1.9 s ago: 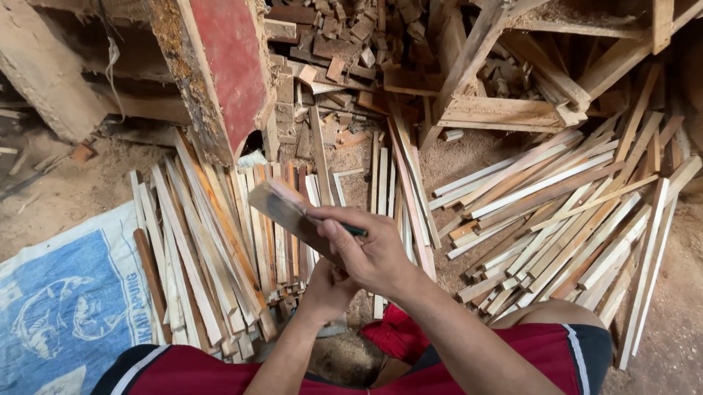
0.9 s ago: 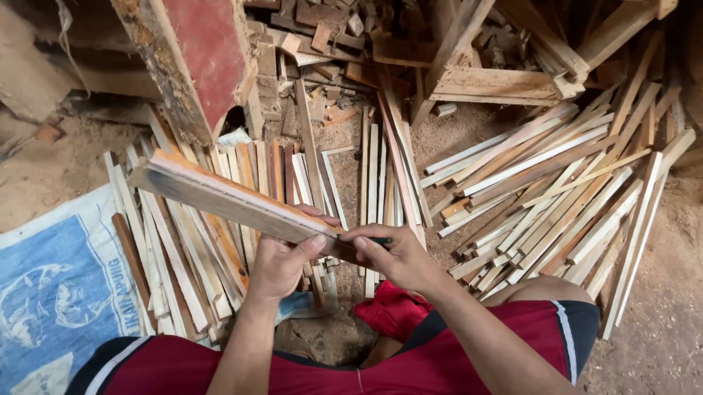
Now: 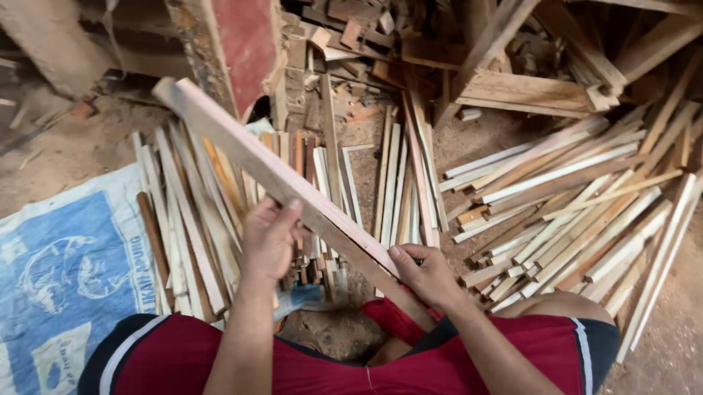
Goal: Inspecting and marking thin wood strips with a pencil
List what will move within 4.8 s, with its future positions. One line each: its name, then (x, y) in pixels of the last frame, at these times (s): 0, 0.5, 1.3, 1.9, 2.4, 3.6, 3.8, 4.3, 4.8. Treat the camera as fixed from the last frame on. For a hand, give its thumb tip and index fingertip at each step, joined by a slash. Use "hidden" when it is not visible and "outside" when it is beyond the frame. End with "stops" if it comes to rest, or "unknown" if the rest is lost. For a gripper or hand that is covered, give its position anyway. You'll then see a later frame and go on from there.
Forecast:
dark green pencil: (415, 260) (354, 254) (279, 242) (407, 226) (406, 230) (398, 260) (397, 250) (401, 249) (383, 212)
brown wood slat with dark-stained tip: (297, 208) (188, 225) (197, 234) (383, 135) (399, 159) (300, 156) (283, 187) (285, 191) (314, 197)
pink wood strip: (291, 181) (255, 185) (211, 207) stops
pale wood strip with tan side: (383, 176) (383, 176) (383, 176) (383, 176) (383, 176) (286, 168) (285, 171) (284, 179) (324, 186)
left hand: (297, 203)/(293, 189) (170, 208)/(183, 208) (172, 210)/(185, 210) (386, 229)/(384, 226) (369, 256)/(365, 255) (353, 236)/(354, 213) (350, 233)/(350, 210) (337, 224)/(335, 202) (376, 264)/(378, 254)
right hand: (393, 250)/(387, 260) (333, 253)/(331, 251) (266, 242)/(260, 237) (388, 226)/(403, 211) (393, 224)/(407, 217) (378, 263)/(387, 236) (378, 270)/(382, 244) (383, 267)/(388, 244) (379, 213)/(358, 195)

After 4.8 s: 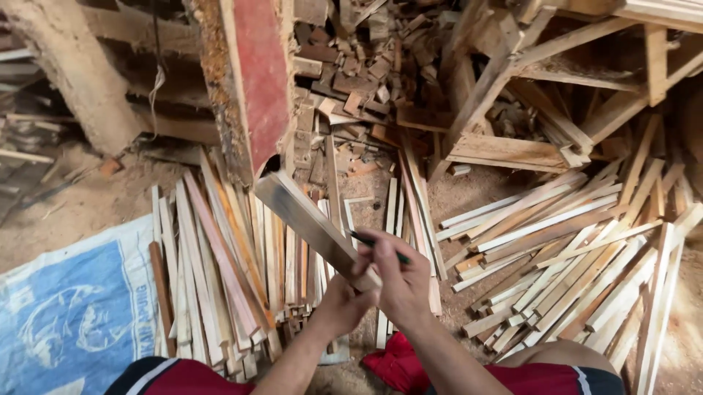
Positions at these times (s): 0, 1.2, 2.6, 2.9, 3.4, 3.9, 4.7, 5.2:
dark green pencil: (380, 247) (383, 227) (389, 260) (358, 233) (375, 245) (383, 248) (390, 269) (417, 291)
brown wood slat with dark-stained tip: (316, 236) (340, 241) (308, 236) (321, 245) (331, 250) (328, 249) (315, 246) (269, 222)
pale wood strip with tan side: (326, 225) (339, 214) (314, 226) (318, 224) (331, 233) (333, 235) (319, 235) (271, 212)
left hand: (374, 299)/(376, 289) (392, 309)/(393, 311) (381, 282)/(376, 283) (384, 299)/(371, 317) (393, 292)/(380, 311) (390, 293)/(385, 303) (389, 289)/(386, 291) (333, 255)/(330, 236)
right hand: (377, 248)/(358, 232) (367, 230)/(352, 216) (366, 254)/(353, 256) (345, 229)/(333, 216) (357, 246)/(343, 239) (364, 246)/(347, 243) (365, 257)/(361, 274) (391, 291)/(391, 285)

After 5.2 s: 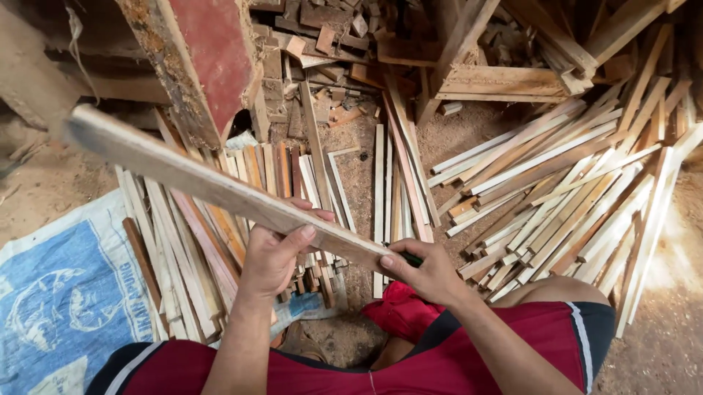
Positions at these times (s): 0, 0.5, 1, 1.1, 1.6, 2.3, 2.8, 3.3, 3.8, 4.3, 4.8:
dark green pencil: (409, 258) (411, 230) (377, 243) (369, 234) (371, 233) (388, 249) (408, 247) (372, 237) (433, 236) (359, 251) (254, 256)
brown wood slat with dark-stained tip: (236, 197) (246, 192) (235, 184) (230, 176) (237, 179) (215, 186) (222, 215) (215, 194) (222, 212) (142, 201) (142, 237)
pale wood strip with tan side: (242, 184) (251, 177) (240, 165) (239, 161) (242, 164) (218, 172) (223, 202) (217, 178) (224, 203) (223, 178) (199, 219)
left hand: (313, 229)/(309, 208) (363, 247)/(353, 229) (373, 254)/(364, 242) (370, 258)/(366, 257) (369, 254)/(365, 252) (351, 245)/(341, 222) (306, 228)/(293, 207) (358, 252)/(349, 240) (287, 226)/(275, 202) (225, 228)/(203, 200) (164, 241)/(159, 227)
right hand: (381, 260)/(381, 253) (405, 230)/(387, 218) (360, 241)/(342, 234) (346, 227)/(328, 220) (353, 234)/(336, 221) (365, 242)/(347, 238) (395, 244)/(382, 240) (349, 232)/(335, 227) (422, 229)/(409, 225) (341, 248)/(334, 247) (242, 260)/(239, 250)

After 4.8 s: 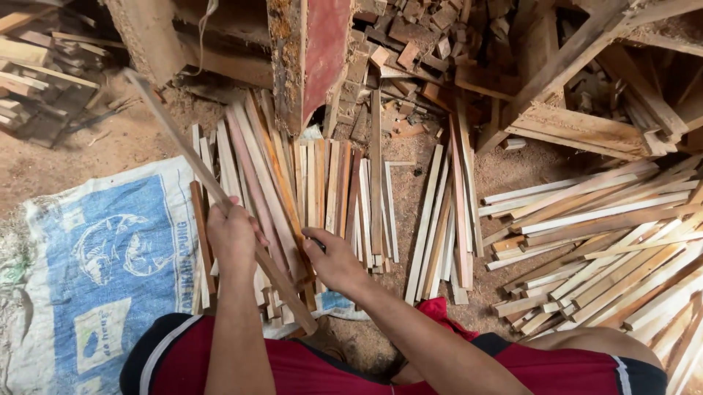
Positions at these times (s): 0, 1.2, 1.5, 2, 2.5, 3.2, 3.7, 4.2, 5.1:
dark green pencil: (316, 242) (467, 254) (452, 254) hidden hidden (448, 265) (468, 237) (466, 224) (482, 214)
brown wood slat with dark-stained tip: (223, 203) (465, 175) (447, 172) (487, 151) (382, 153) (342, 197) (379, 223) (386, 219) (392, 220)
cream wood strip: (424, 223) (424, 223) (424, 223) (435, 148) (345, 185) (343, 185) (384, 207) (388, 194) (393, 191)
left hand: (241, 211)/(238, 197) (406, 290)/(397, 280) (399, 289)/(391, 282) (434, 297)/(447, 277) (416, 243)/(420, 241) (397, 240)/(398, 218) (445, 281)/(457, 246) (450, 286)/(462, 259) (450, 289)/(459, 274)
right hand: (307, 243)/(303, 234) (452, 248)/(462, 244) (438, 247)/(448, 242) (457, 232)/(467, 229) (437, 272)/(450, 248) (424, 284)/(435, 260) (449, 226)/(428, 207) (448, 201)/(423, 195) (456, 204)/(437, 190)

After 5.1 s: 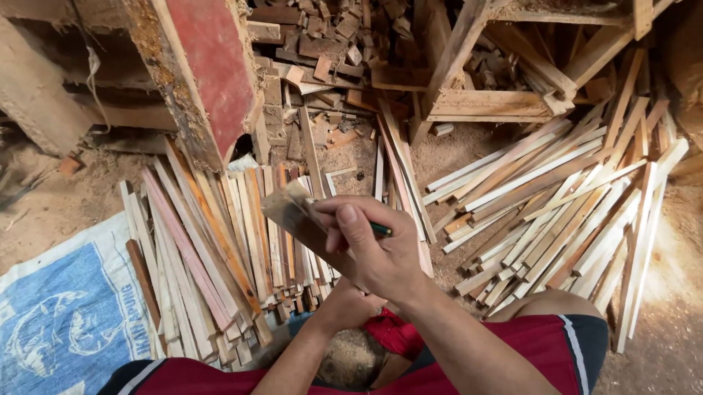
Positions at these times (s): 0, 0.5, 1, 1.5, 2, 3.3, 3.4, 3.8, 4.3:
dark green pencil: (368, 225) (371, 246) (381, 249) (366, 244) (367, 247) (405, 260) (414, 259) (410, 238) (426, 258)
brown wood slat with dark-stained tip: (316, 238) (283, 235) (279, 227) (297, 232) (271, 224) (227, 233) (230, 233) (255, 237) (247, 220)
cream wood strip: (313, 208) (290, 219) (286, 213) (304, 220) (280, 210) (229, 222) (233, 222) (256, 225) (250, 207)
left hand: (385, 293)/(393, 276) (378, 278)/(373, 283) (377, 271)/(356, 291) (381, 281)/(382, 278) (368, 272)/(373, 265) (313, 252)/(307, 233) (305, 252)/(299, 235) (316, 248)/(308, 227) (368, 261)/(359, 242)
right hand: (340, 221)/(320, 211) (345, 236)/(330, 242) (362, 239)/(345, 238) (347, 242)/(336, 237) (343, 241)/(333, 234) (388, 261)/(382, 257) (404, 264)/(396, 263) (417, 235)/(408, 233) (411, 247)/(400, 243)

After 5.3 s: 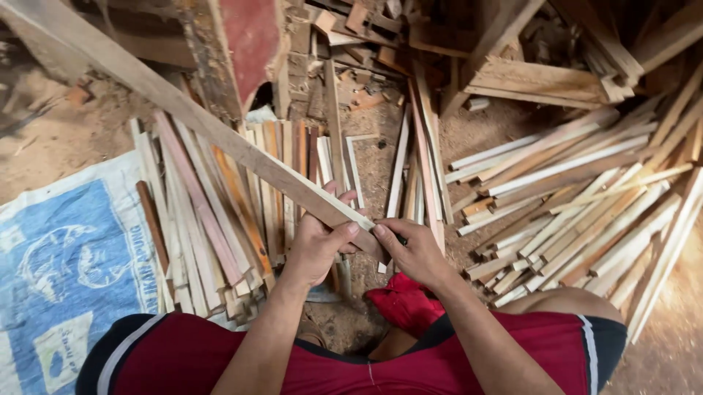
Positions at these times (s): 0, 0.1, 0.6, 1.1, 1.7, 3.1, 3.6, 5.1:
dark green pencil: (398, 238) (385, 234) (388, 243) (392, 253) hidden (412, 249) (409, 256) (407, 255)
brown wood slat with dark-stained tip: (209, 132) (197, 135) (173, 174) (356, 128) (433, 148) (296, 153) (268, 189) (262, 179)
cream wood strip: (225, 132) (204, 133) (217, 182) (221, 195) stops
salmon-pink wood strip: (426, 170) (426, 170) (426, 170) (426, 170) (426, 170) (241, 175) (268, 183) (261, 170)
left hand: (357, 224)/(335, 186) (337, 221)/(321, 204) (212, 205)/(205, 199) (358, 228)/(355, 208) (372, 252)/(373, 234) (336, 219)/(342, 207) (361, 237)/(355, 218) (359, 227)/(348, 208)
right hand: (378, 228)/(368, 226) (366, 227)/(357, 232) (270, 249)/(274, 267) (372, 253)/(370, 228) (436, 228)/(448, 217) (389, 258)/(397, 232) (391, 266)/(395, 241) (389, 261)/(391, 243)

